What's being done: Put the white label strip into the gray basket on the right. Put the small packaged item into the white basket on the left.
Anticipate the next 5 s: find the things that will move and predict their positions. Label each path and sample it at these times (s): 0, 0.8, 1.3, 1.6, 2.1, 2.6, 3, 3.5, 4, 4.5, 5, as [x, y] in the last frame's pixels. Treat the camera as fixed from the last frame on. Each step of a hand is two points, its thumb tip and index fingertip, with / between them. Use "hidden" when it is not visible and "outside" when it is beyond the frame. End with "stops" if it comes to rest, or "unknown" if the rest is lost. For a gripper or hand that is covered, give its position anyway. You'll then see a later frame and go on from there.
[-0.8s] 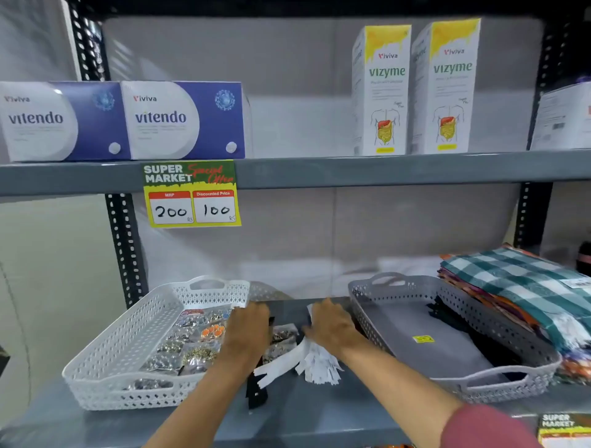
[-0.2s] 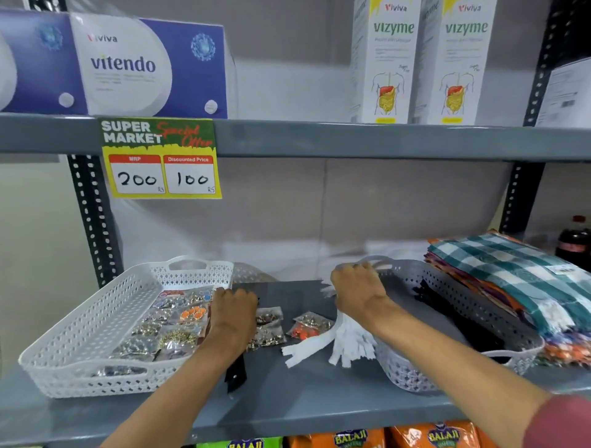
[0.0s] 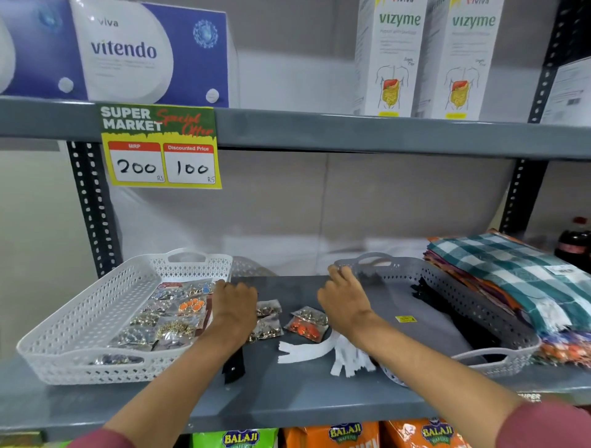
black zipper strip bundle: [234, 362] [331, 331] [329, 343] stops
small packet of orange trinkets: [304, 329] [304, 329] [304, 329] [305, 330] [286, 332] [233, 311] [232, 312] [236, 315] [195, 255] [166, 287] [167, 285]
small packet of gold trinkets: [311, 316] [311, 316] [311, 316] [319, 321] [301, 325] [254, 309] [253, 306] [257, 308] [221, 245] [193, 283] [190, 280]
left hand: [239, 304]/[241, 298] [332, 301]/[323, 307] [279, 307]/[284, 288] [265, 327]/[270, 314] [245, 319]/[256, 305] [214, 255]/[228, 252] [238, 279]/[240, 277] [228, 294]/[230, 286] [175, 242]/[165, 241] [141, 280]/[138, 273] [237, 276]/[237, 274]
right hand: [336, 302]/[336, 299] [337, 272]/[349, 289] [292, 308]/[292, 285] [292, 330]/[291, 318] [273, 324]/[277, 321] [237, 305]/[237, 295] [254, 270]/[254, 271] [262, 298]/[265, 294] [243, 246]/[235, 241] [207, 274]/[214, 255] [255, 266]/[251, 271]

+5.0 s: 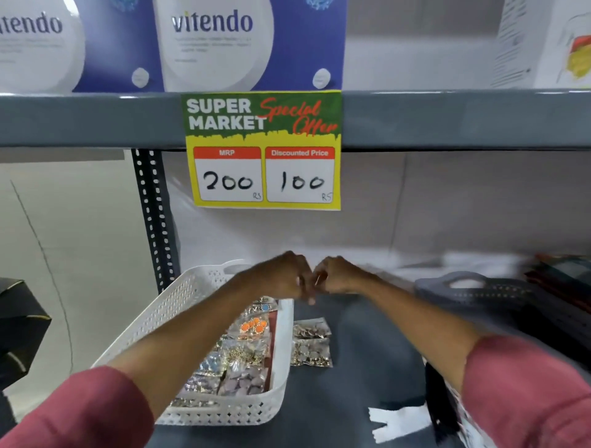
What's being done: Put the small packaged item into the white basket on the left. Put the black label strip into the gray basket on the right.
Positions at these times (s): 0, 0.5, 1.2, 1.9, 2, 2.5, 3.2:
white zipper strip bundle: [464, 420] [464, 420] [464, 420] [464, 420] [464, 420] [478, 420] [487, 381]
black zipper strip bundle: [439, 397] [439, 397] [439, 397] [439, 397] [439, 397] [438, 389] [382, 361]
small packet of silver trinkets: [311, 353] [310, 354] [277, 262] [226, 308] [229, 317] stops
small packet of silver trinkets: [311, 329] [336, 324] [310, 246] [254, 300] [260, 306] stops
left hand: [307, 299]/[307, 297] [317, 350]/[321, 340] [269, 256]/[283, 256] [245, 303]/[244, 291] [266, 291]/[259, 286] [423, 333]/[409, 354] [410, 313]/[389, 325]
right hand: [323, 285]/[320, 292] [345, 329]/[338, 311] [314, 254]/[315, 245] [277, 298]/[270, 295] [297, 283]/[289, 286] [447, 336]/[447, 340] [462, 325]/[485, 331]

